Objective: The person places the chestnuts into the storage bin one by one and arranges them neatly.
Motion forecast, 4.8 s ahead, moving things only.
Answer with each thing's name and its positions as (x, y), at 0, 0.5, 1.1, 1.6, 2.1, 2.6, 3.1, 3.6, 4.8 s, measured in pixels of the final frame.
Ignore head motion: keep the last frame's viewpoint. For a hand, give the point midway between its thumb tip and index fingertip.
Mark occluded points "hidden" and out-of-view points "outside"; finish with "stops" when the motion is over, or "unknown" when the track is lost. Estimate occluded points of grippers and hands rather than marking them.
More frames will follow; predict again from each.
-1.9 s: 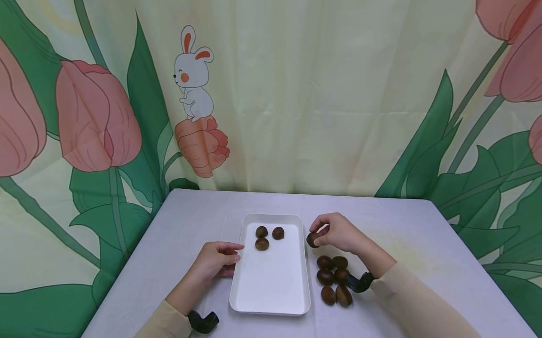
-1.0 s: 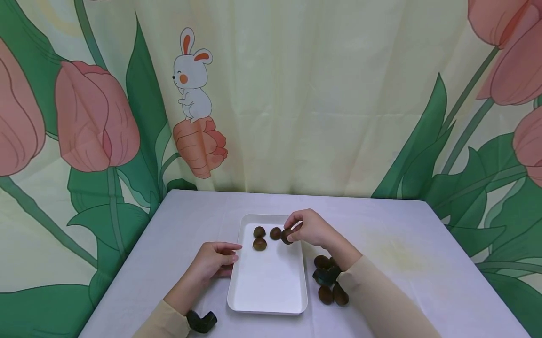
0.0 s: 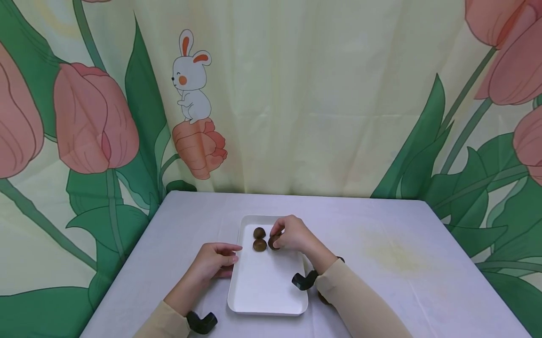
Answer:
right hand: (276, 243) (277, 246) (278, 244) (283, 239) (295, 238) (312, 243) (329, 248) (338, 255) (339, 261)

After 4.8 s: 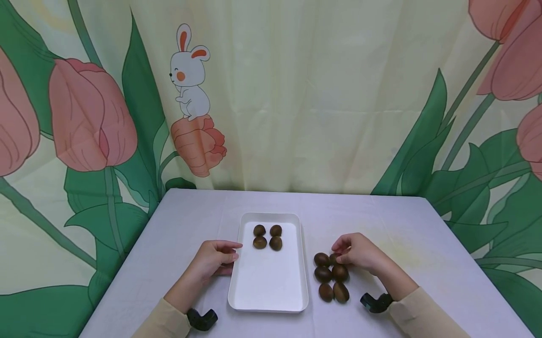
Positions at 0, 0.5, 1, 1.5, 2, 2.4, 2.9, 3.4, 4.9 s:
brown chestnut: (336, 259) (336, 251) (329, 246) (314, 245) (294, 245) (280, 243) (267, 246) (261, 250) (260, 253)
right hand: (339, 259) (338, 252) (330, 247) (316, 245) (297, 245) (282, 245) (270, 247) (263, 251) (262, 252)

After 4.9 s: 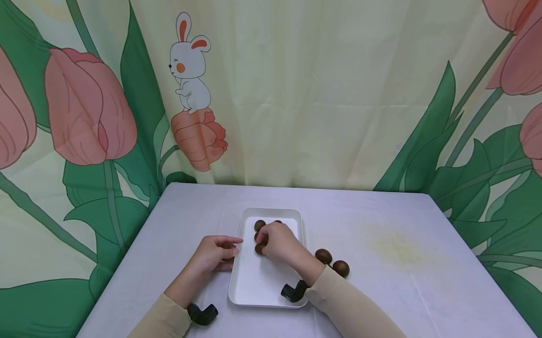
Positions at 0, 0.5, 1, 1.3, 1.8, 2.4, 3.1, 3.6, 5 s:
right hand: (263, 248) (265, 247) (267, 247) (268, 247) (269, 245) (284, 236) (310, 235) (324, 240) (323, 254)

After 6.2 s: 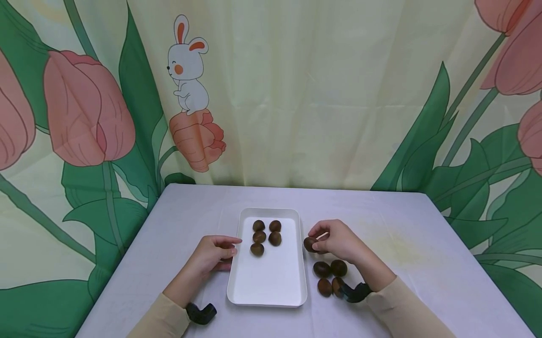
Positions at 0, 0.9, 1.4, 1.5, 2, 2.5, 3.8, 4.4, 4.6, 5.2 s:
brown chestnut: (311, 244) (293, 242) (285, 241) (283, 240) (276, 243) (274, 247) stops
right hand: (314, 245) (297, 243) (287, 241) (285, 241) (279, 244) (277, 247) (277, 248) (280, 240) (283, 238) (299, 238)

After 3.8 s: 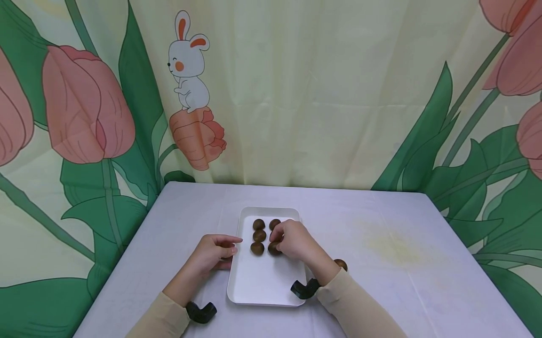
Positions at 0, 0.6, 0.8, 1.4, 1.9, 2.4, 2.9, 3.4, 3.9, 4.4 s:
right hand: (277, 248) (281, 239) (283, 237) (300, 237) (321, 244) (333, 252) (337, 263) (339, 267) (341, 261) (334, 257)

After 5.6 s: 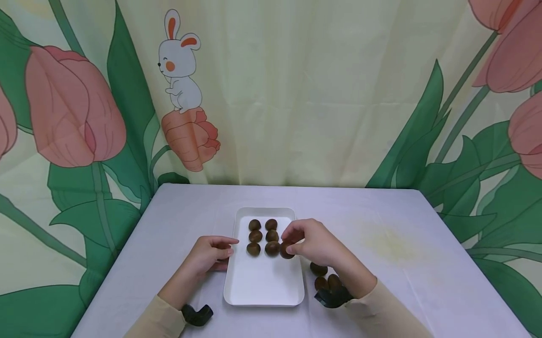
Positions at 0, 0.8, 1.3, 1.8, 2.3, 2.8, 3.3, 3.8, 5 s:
brown chestnut: (287, 250) (259, 253) (255, 259) stops
right hand: (288, 247) (259, 249) (254, 257) (253, 262) (254, 260) (256, 258) (258, 254) (269, 249) (311, 253)

